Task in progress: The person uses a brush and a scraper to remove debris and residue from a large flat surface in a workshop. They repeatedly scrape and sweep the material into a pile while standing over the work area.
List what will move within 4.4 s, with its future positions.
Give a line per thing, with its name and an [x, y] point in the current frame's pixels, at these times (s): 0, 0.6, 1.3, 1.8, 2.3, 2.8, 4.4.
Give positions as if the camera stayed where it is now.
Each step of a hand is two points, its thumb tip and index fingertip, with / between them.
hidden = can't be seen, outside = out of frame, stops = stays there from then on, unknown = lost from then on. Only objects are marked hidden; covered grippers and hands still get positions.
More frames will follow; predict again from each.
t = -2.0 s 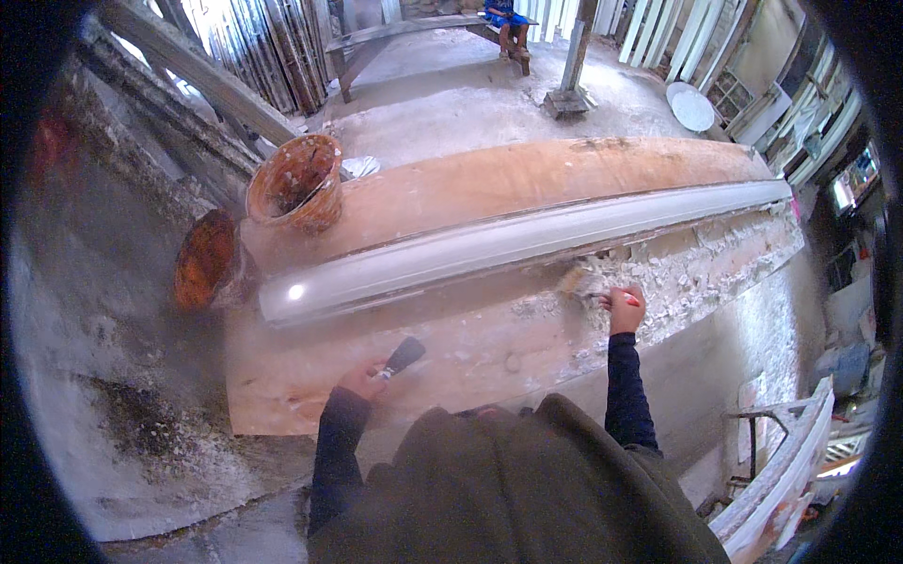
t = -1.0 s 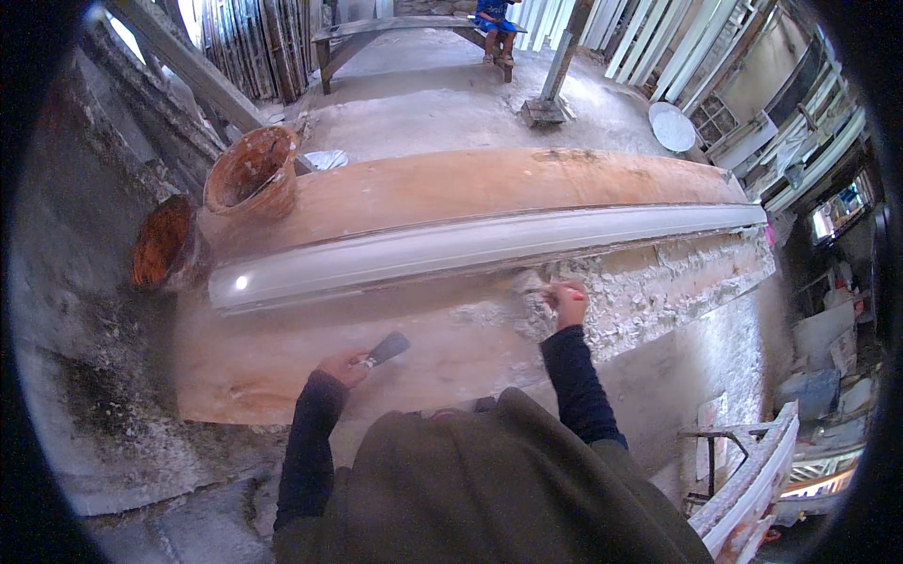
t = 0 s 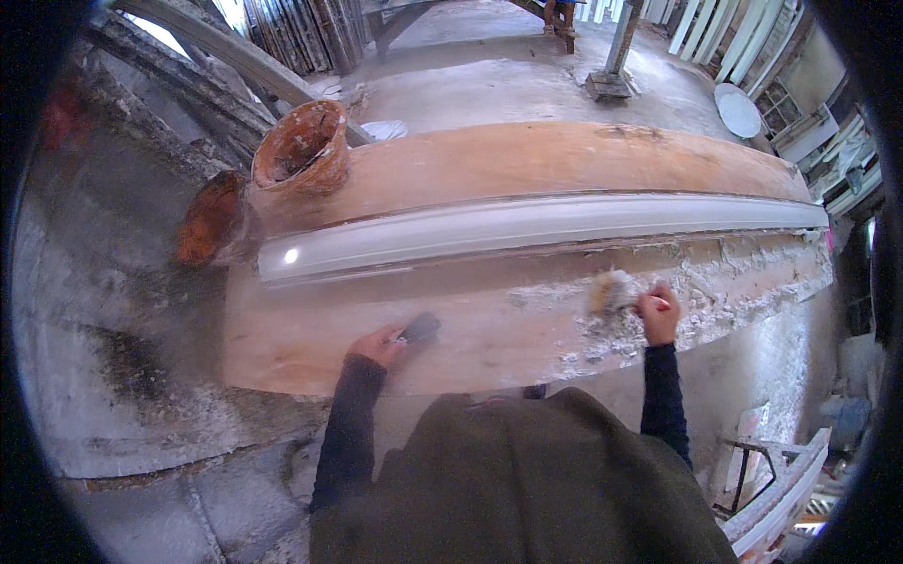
red-handled paintbrush: [624, 298] [562, 327] [523, 332] [514, 333] [519, 335] [520, 344] [532, 348]
metal scraper: [415, 331] [439, 335] [465, 315] [446, 329] [444, 349] [434, 358] hidden
left hand: [403, 343]/[400, 327] [427, 350]/[426, 338] [454, 325]/[455, 313] [433, 351]/[438, 329] [432, 367]/[437, 349] [416, 371]/[423, 357] [412, 456]/[404, 451]
right hand: [642, 295]/[647, 300] [585, 338]/[589, 346] [545, 348]/[549, 356] [541, 348]/[543, 356] [540, 354]/[546, 361] [543, 360]/[548, 369] [552, 357]/[556, 365]

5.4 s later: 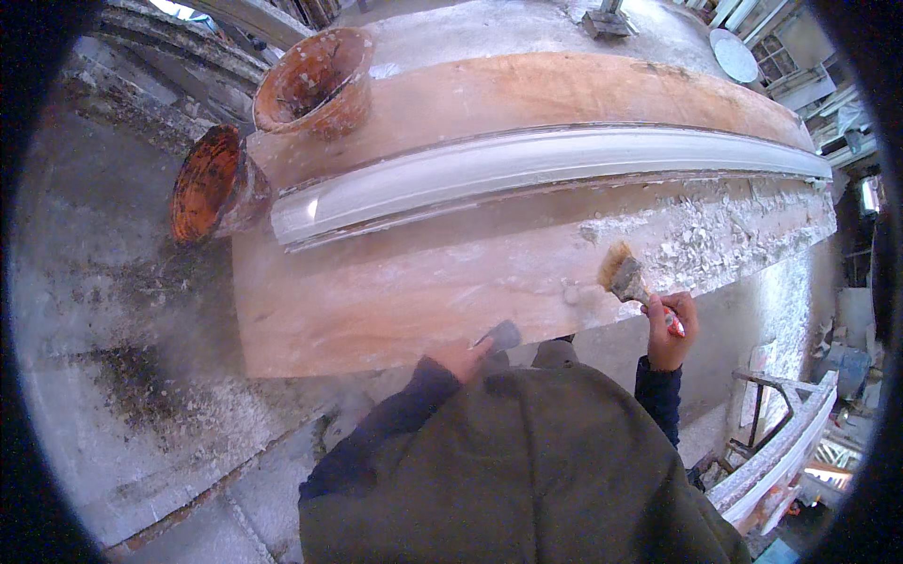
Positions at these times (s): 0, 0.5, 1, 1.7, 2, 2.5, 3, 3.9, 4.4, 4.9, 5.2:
red-handled paintbrush: [634, 285] [629, 289] [595, 282] [564, 278] [539, 264] [487, 232] [501, 270] [664, 281] [668, 283] [682, 288] [681, 285]
metal scraper: [498, 340] [478, 322] [431, 277] [462, 262] [482, 233] [409, 330] [427, 311] [566, 255] [559, 269] [578, 249] [559, 266]
left hand: [477, 360]/[488, 340] [466, 342]/[473, 321] [423, 293]/[424, 282] [452, 270]/[451, 268] [468, 254]/[468, 249] [398, 349]/[399, 334] [415, 335]/[414, 319] [553, 274]/[553, 262] [552, 287]/[552, 267] [569, 272]/[566, 254] [558, 269]/[558, 255]
right hand: [656, 297]/[659, 305] [650, 301]/[654, 310] [623, 293]/[628, 301] [591, 283]/[598, 290] [564, 267]/[573, 273] [513, 221]/[516, 224] [536, 256]/[540, 256] [684, 296]/[685, 305] [686, 298]/[690, 305] [694, 301]/[699, 308] [695, 298]/[699, 305]

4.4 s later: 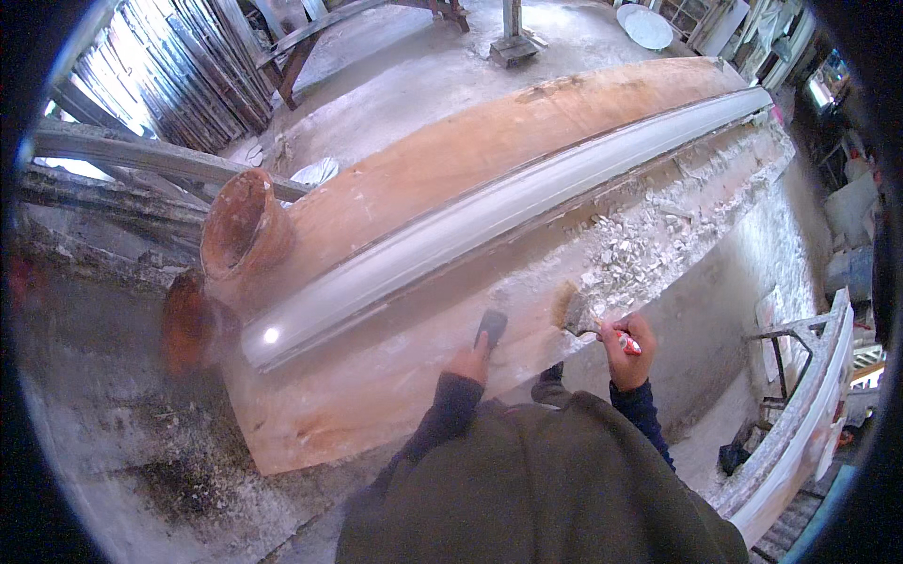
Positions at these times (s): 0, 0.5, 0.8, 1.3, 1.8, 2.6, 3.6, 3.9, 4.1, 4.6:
red-handled paintbrush: [584, 319] [600, 318] [596, 317] [612, 321] [619, 311] [530, 299] [511, 276] [607, 226] [617, 227] [645, 204]
metal scraper: [490, 330] [510, 302] [500, 322] [518, 287] [542, 272] [486, 350] [497, 335] [491, 332] [495, 330] [500, 331]
left hand: [486, 348]/[484, 330] [505, 327]/[500, 310] [498, 325]/[496, 311] [514, 314]/[509, 301] [538, 289]/[533, 278] [485, 372]/[473, 356] [489, 355]/[485, 341] [484, 350]/[480, 334] [491, 347]/[485, 332] [493, 351]/[488, 334]
right hand: [608, 326]/[614, 332] [617, 326]/[625, 331] [617, 324]/[624, 329] [631, 329]/[639, 332] [638, 320]/[646, 324] [543, 298]/[551, 291] [533, 266]/[541, 266] [625, 220]/[629, 223] [637, 229]/[642, 232] [664, 202]/[670, 206]

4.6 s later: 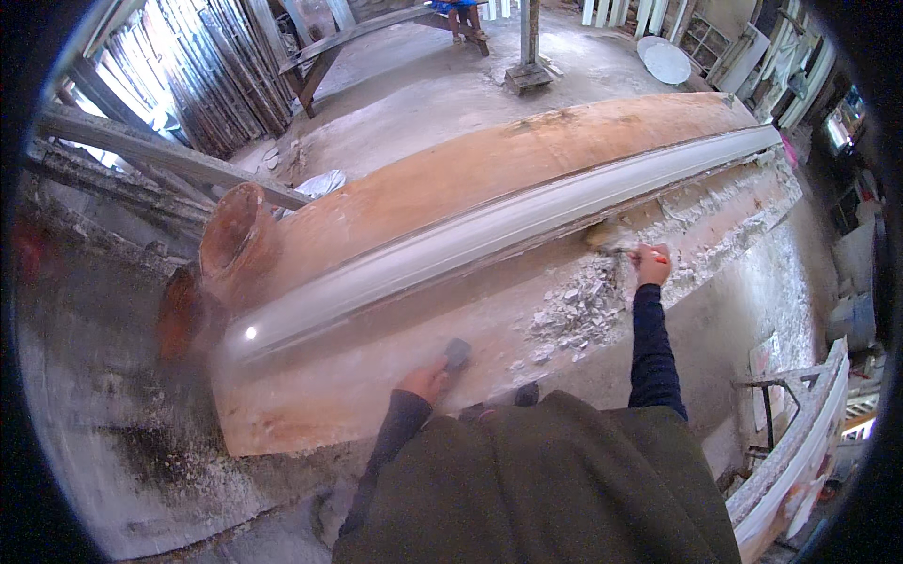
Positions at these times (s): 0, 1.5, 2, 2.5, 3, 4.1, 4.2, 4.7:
red-handled paintbrush: [618, 245] [591, 332] [586, 350] [611, 371] [600, 379] [626, 349] [636, 337] [591, 355]
metal scraper: [453, 358] [465, 405] [496, 390] [510, 375] [506, 372] [527, 371] [524, 373] [489, 366]
left hand: [443, 376]/[443, 359] [458, 431]/[457, 413] [485, 417]/[488, 399] [491, 391]/[499, 378] [489, 388]/[498, 374] [511, 385]/[520, 372] [512, 389]/[520, 375] [487, 387]/[487, 369]
right hand: [638, 244]/[645, 249] [606, 325]/[615, 320] [611, 353]/[619, 359] [635, 385]/[641, 392] [620, 392]/[630, 398] [648, 360]/[656, 363] [656, 347]/[664, 352] [610, 354]/[619, 354]

